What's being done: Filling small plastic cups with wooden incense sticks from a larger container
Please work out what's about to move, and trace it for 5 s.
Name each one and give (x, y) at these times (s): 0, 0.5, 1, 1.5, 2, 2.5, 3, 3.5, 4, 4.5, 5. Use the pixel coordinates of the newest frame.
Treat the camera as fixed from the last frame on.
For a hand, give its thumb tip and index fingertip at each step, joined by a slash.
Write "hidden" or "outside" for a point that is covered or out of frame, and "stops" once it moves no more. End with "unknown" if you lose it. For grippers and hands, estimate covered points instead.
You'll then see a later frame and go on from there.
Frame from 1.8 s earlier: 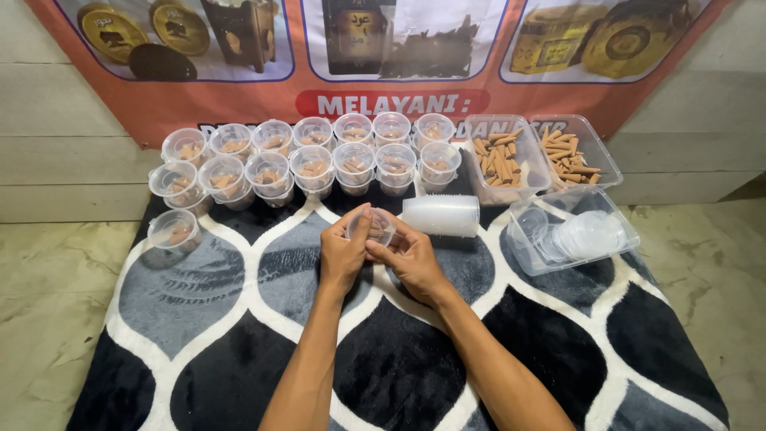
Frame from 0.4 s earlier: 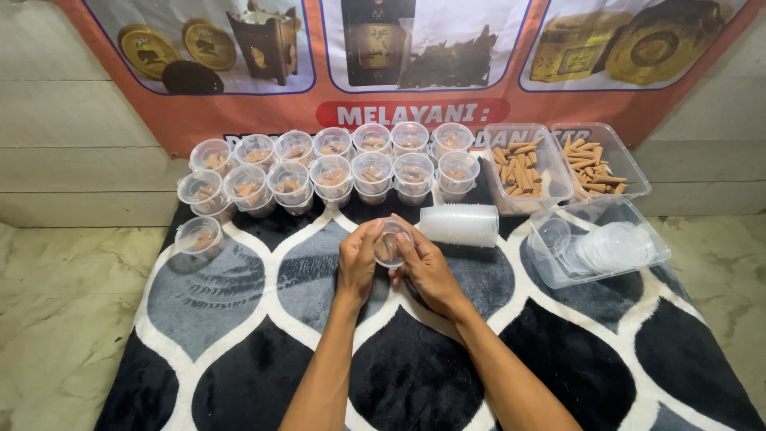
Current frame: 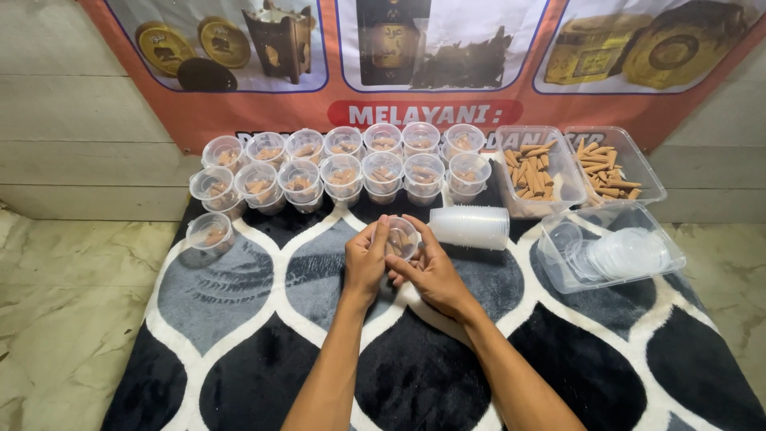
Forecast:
small clear plastic cup: (400, 239) (394, 238) (396, 239) (339, 227) (236, 224) (198, 224) stops
left hand: (386, 217)/(396, 217) (390, 216)/(399, 224) (404, 262)/(395, 218) (353, 243)/(323, 222) (260, 229)/(212, 230) (224, 218)/(179, 237) (311, 211)/(282, 195) (446, 259)/(441, 210) (439, 244)/(440, 213) (439, 251)/(434, 209) (433, 247)/(429, 209)
right hand: (391, 259)/(405, 214) (388, 253)/(395, 214) (408, 241)/(406, 227) (401, 239)/(399, 236) (400, 243)/(396, 240) (397, 244)/(393, 242) (399, 248)/(393, 251) (465, 229)/(511, 221) (457, 227)/(490, 224) (456, 225)/(486, 227) (462, 228)/(491, 233)

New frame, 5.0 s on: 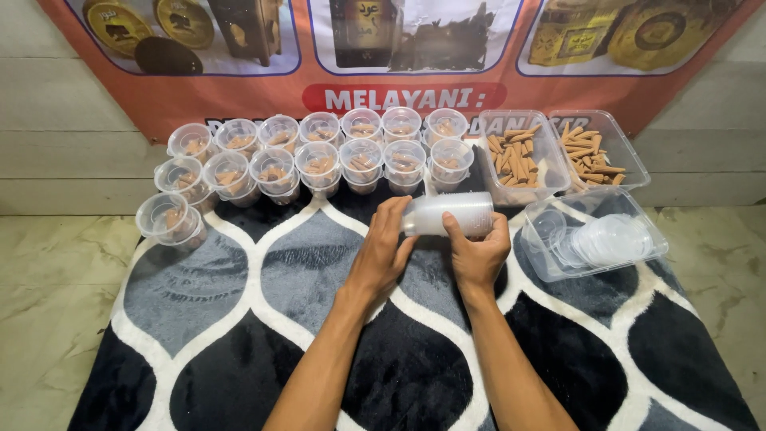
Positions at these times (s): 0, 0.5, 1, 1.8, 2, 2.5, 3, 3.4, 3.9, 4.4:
small clear plastic cup: (413, 217) (397, 224) (398, 223) (416, 244) (417, 244) (398, 222) stops
brown incense cone: hidden hidden hidden hidden hidden (513, 136) (388, 216) (386, 225) stops
left hand: (415, 237)/(410, 198) (405, 244)/(388, 204) (411, 240)/(386, 192) (437, 265)/(420, 224) (435, 267)/(419, 228) (421, 244)/(393, 203) (407, 235)/(387, 200) (403, 238)/(389, 201) (414, 236)/(391, 203) (413, 237)/(391, 203)
right hand: (445, 216)/(475, 221) (449, 209)/(482, 214) (453, 204)/(502, 207) (511, 162)/(503, 172) (506, 162)/(507, 161) (516, 149)/(521, 143) (387, 224)/(390, 215) (388, 219)/(391, 207) (517, 171)/(524, 162) (515, 183)/(522, 168)

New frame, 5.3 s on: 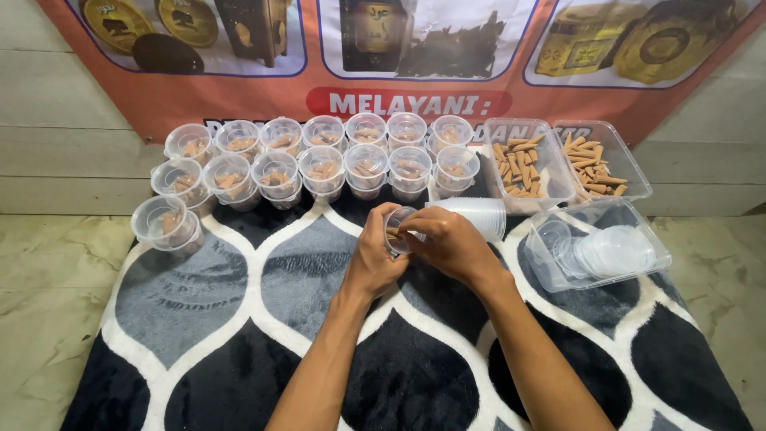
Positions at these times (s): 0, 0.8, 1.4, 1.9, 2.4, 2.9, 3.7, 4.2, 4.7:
brown incense cone: hidden hidden hidden hidden hidden hidden (517, 145) (397, 229) (400, 230)
right hand: (402, 239)/(396, 232) (512, 169)/(520, 170) (519, 161)/(528, 158) (418, 229)/(418, 215) (465, 167)/(464, 165) (513, 189)/(519, 178) (532, 142)/(523, 148) (411, 227)/(400, 224) (509, 162)/(513, 160)

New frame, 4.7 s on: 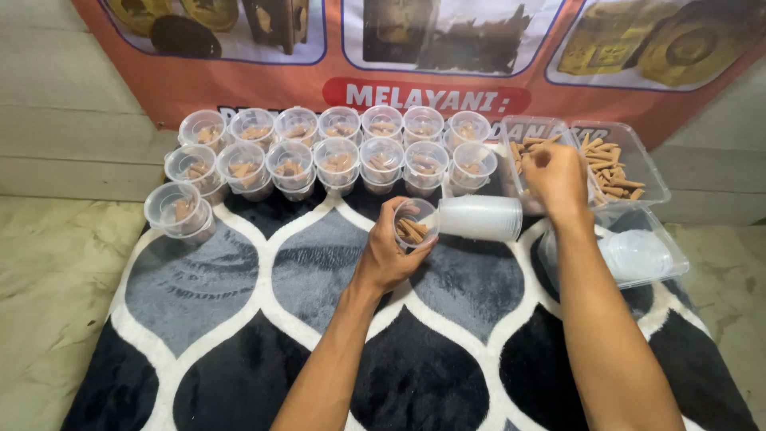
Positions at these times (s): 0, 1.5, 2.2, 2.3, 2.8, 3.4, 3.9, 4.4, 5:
small clear plastic cup: (415, 223) (413, 223) (414, 224) (413, 224) (412, 232) (416, 245) (414, 243) (412, 236) (404, 234)
round clear plastic lid: hidden hidden (602, 227) (602, 213) (441, 232) (418, 241) (414, 240) (412, 234) (405, 232)
left hand: (439, 242)/(412, 206) (436, 242)/(411, 205) (436, 245)/(411, 205) (436, 246)/(406, 204) (427, 258)/(427, 216) (404, 247)/(425, 225) (401, 244)/(423, 224) (402, 211)/(407, 201) (396, 205)/(404, 203)
right hand: (524, 162)/(528, 160) (535, 192)/(538, 186) (598, 209)/(595, 208) (603, 187)/(601, 187) (451, 228)/(451, 206) (425, 228)/(424, 217) (418, 226)/(427, 208) (413, 223)/(410, 215) (400, 244)/(413, 211)

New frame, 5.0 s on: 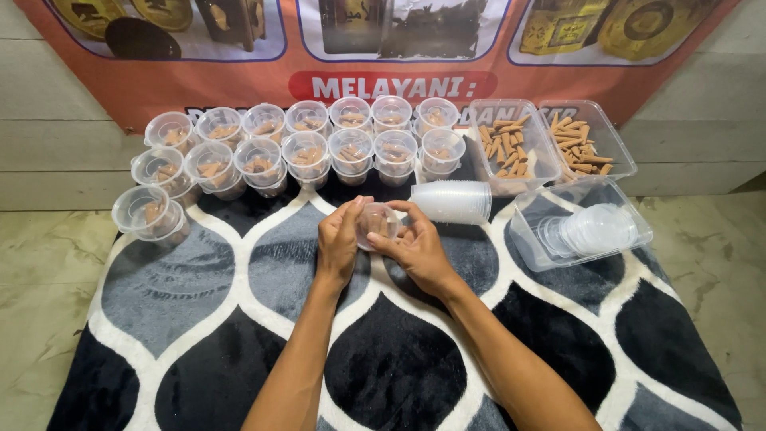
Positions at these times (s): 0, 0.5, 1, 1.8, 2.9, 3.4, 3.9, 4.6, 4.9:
left hand: (364, 197)/(375, 195) (348, 189)/(372, 194) (362, 195)/(371, 194) (366, 196)/(369, 197) (359, 192)/(376, 196) (378, 198)/(377, 203) (372, 198)/(375, 196) (384, 211)/(382, 192) (393, 221)/(378, 193)
right hand: (372, 237)/(383, 203) (379, 223)/(384, 203) (371, 235)/(381, 206) (374, 223)/(369, 198) (378, 221)/(370, 195) (370, 232)/(373, 191) (382, 217)/(374, 207) (386, 216)/(384, 194) (388, 212)/(393, 203)

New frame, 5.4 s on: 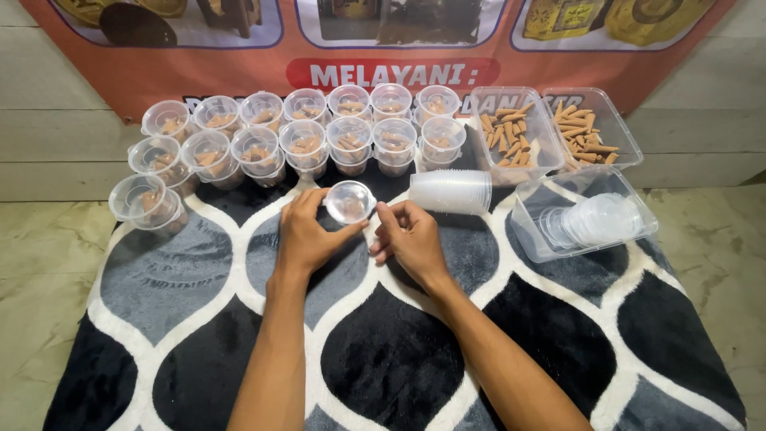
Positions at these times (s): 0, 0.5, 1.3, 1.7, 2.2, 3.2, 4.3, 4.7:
stack of empty plastic cups: (450, 192) (450, 192) (450, 192) (451, 190) (447, 192) (461, 187) (439, 205) (439, 205)
small clear plastic cup: (348, 205) (246, 204) (209, 209) stops
round clear plastic lid: (348, 201) (245, 200) (207, 204) stops
small clear plastic cup: hidden hidden hidden hidden (420, 192) (393, 211) (423, 245) (440, 243)
left hand: (364, 223)/(334, 195) (273, 214)/(227, 206) (251, 211)/(179, 222) (241, 213)/(176, 224) (431, 224)/(412, 171) (412, 226)/(387, 182) (396, 193)/(403, 187) (517, 163)/(512, 162)
right hand: (378, 205)/(379, 221) (371, 212)/(374, 224) (380, 211)/(389, 214) (438, 188)/(481, 180) (435, 194)/(489, 180) (442, 200)/(478, 179) (409, 254)/(435, 238) (411, 247)/(439, 249)

